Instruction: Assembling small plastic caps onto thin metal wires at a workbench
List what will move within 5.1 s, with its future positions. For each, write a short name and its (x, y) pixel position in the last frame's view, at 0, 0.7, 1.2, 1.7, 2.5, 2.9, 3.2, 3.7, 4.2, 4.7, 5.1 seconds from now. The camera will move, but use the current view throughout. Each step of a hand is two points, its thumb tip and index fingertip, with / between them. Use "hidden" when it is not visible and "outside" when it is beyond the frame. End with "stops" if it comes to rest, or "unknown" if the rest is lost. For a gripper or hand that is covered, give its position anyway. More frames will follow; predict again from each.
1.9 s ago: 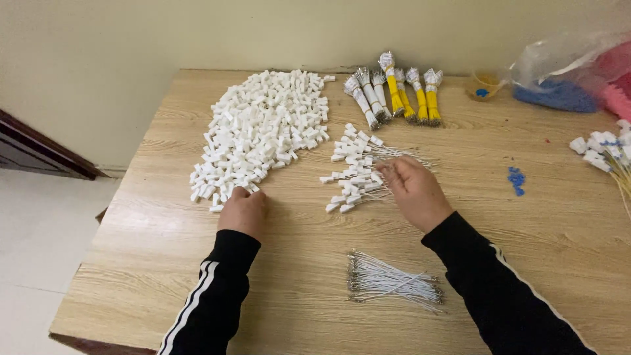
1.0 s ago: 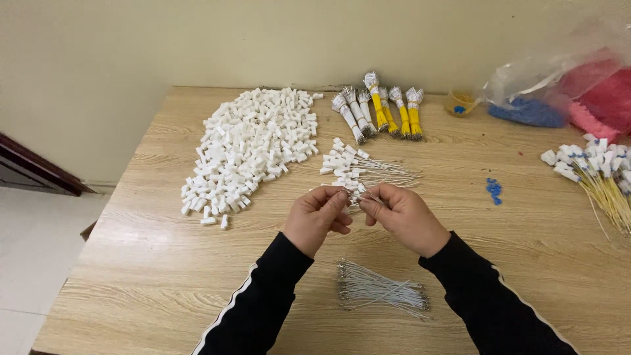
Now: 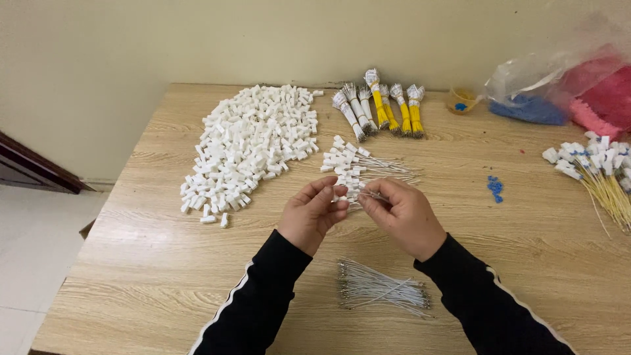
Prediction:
bunch of thin white wires: (375, 195) (371, 195) (370, 196) (359, 197) (368, 184) (377, 191) (374, 203) (361, 202) stops
white plastic cap: (224, 220) (224, 220) (224, 220) (224, 220) (280, 213) (312, 209) (341, 205) (343, 207) (341, 206) stops
left hand: (331, 189)/(336, 180) (332, 194)/(335, 184) (335, 195)/(337, 185) (336, 202)/(334, 190) (229, 221)/(223, 216) (293, 214)/(294, 206) (341, 208)/(342, 203) (339, 206)/(342, 202) (333, 206)/(338, 197) stops

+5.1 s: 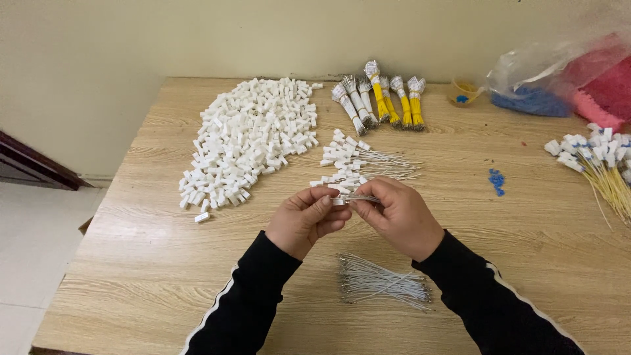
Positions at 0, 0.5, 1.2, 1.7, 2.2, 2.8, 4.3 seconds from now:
bunch of thin white wires: (365, 198) (360, 202) (359, 191) (371, 184) (373, 192) (374, 193) (363, 192)
white plastic cap: (338, 201) (336, 199) (345, 191) (352, 230) stops
white plastic cap: (201, 217) (201, 217) hidden hidden (340, 195) (345, 196) (340, 195)
left hand: (330, 199)/(338, 193) (328, 197)/(334, 191) (240, 203)/(226, 188) (225, 216)/(224, 203) (335, 191)/(336, 185) (339, 197)/(342, 191) (333, 194)/(335, 188)
right hand: (354, 202)/(356, 199) (348, 206)/(352, 202) (357, 194)/(354, 192) (359, 187)/(355, 181) (361, 197)/(360, 194) (362, 197)/(360, 193) (353, 197)/(353, 197)

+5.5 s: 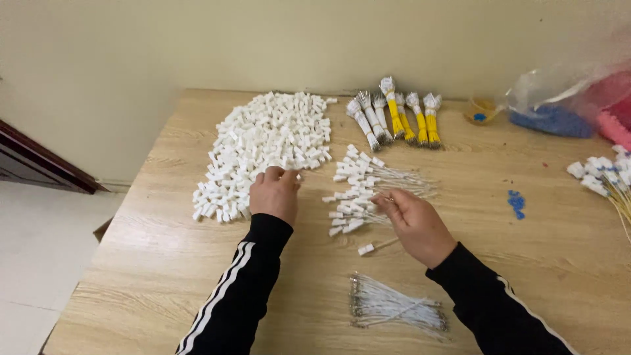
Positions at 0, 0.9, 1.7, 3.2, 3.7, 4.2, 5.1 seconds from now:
bunch of thin white wires: (385, 198) (383, 209) (381, 214) (390, 216) (390, 216) (386, 219) (378, 220)
white plastic cap: hidden (339, 199) (364, 214) stops
left hand: (300, 186)/(295, 178) (340, 206)/(345, 191) (358, 210)/(363, 210) (352, 215)/(360, 207) (347, 212)/(355, 206) (349, 211)/(356, 207) (352, 210)/(357, 207)
right hand: (380, 201)/(375, 205) (374, 212)/(370, 210) (373, 216)/(371, 214) (375, 220)/(376, 213) (380, 218)/(380, 215) (375, 221)/(373, 217) (368, 221)/(369, 217)

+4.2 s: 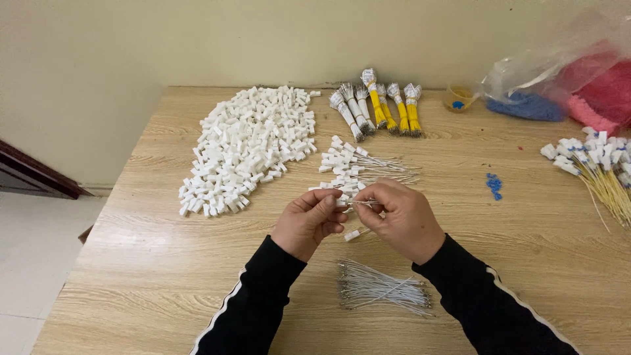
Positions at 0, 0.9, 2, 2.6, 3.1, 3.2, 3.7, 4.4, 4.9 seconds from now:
bunch of thin white wires: (367, 203) (361, 205) (362, 189) (353, 195) (363, 195) (364, 196) (374, 197) (365, 198) (366, 202)
left hand: (332, 199)/(340, 194) (336, 198)/(341, 194) (280, 162)/(279, 154) (346, 198)/(345, 192) (344, 194)/(347, 196) (344, 196)/(347, 197) (329, 190)/(342, 185) (331, 191)/(341, 186) (327, 191)/(333, 188)
right hand: (356, 205)/(355, 201) (351, 206)/(352, 202) (364, 193)/(356, 189) (358, 200)/(355, 201) (360, 197)/(356, 199) (359, 202)/(358, 199) stops

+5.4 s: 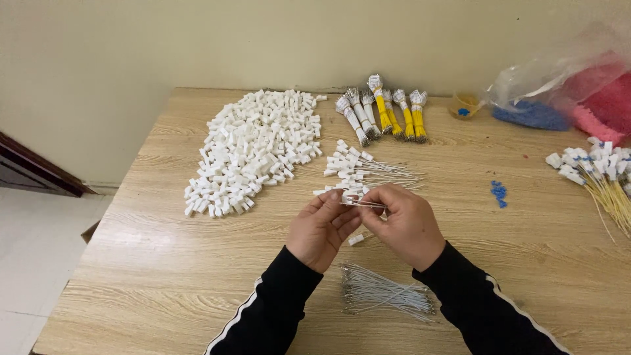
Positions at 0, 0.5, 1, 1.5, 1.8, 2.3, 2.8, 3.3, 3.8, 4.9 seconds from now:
bunch of thin white wires: (369, 204) (368, 203) (359, 198) (365, 194) (368, 195) (366, 201) (379, 196) (376, 199) (375, 199) (369, 204)
left hand: (335, 196)/(341, 194) (340, 195)/(341, 195) (315, 182)/(311, 169) (291, 179)/(292, 174) (313, 179)/(312, 170) (346, 199)/(350, 197) (350, 201)/(349, 192) (337, 200)/(346, 193) stops

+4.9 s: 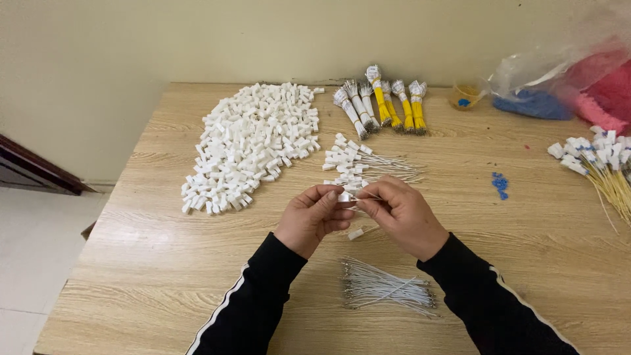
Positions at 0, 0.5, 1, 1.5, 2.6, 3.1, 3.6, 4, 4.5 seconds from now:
bunch of thin white wires: (367, 199) (365, 201) (362, 195) (363, 174) (375, 197) (370, 203) (366, 203) (362, 201) (361, 196)
white plastic cap: hidden hidden hidden hidden hidden (339, 199) (344, 201) (345, 199) (351, 195)
left hand: (334, 193)/(342, 191) (340, 196)/(346, 194) (339, 190)/(339, 186) (277, 170)/(274, 165) (331, 193)/(327, 188) (333, 195)/(341, 187) (336, 198)/(343, 192) (338, 196)/(342, 192) (348, 191)/(349, 188)
right hand: (361, 199)/(359, 196) (360, 204)/(360, 203) (355, 198)/(357, 200) (372, 185)/(365, 180) (363, 197)/(363, 197) (358, 204)/(361, 204) (358, 204)/(359, 206) (356, 202)/(355, 201) (362, 195)/(362, 201)

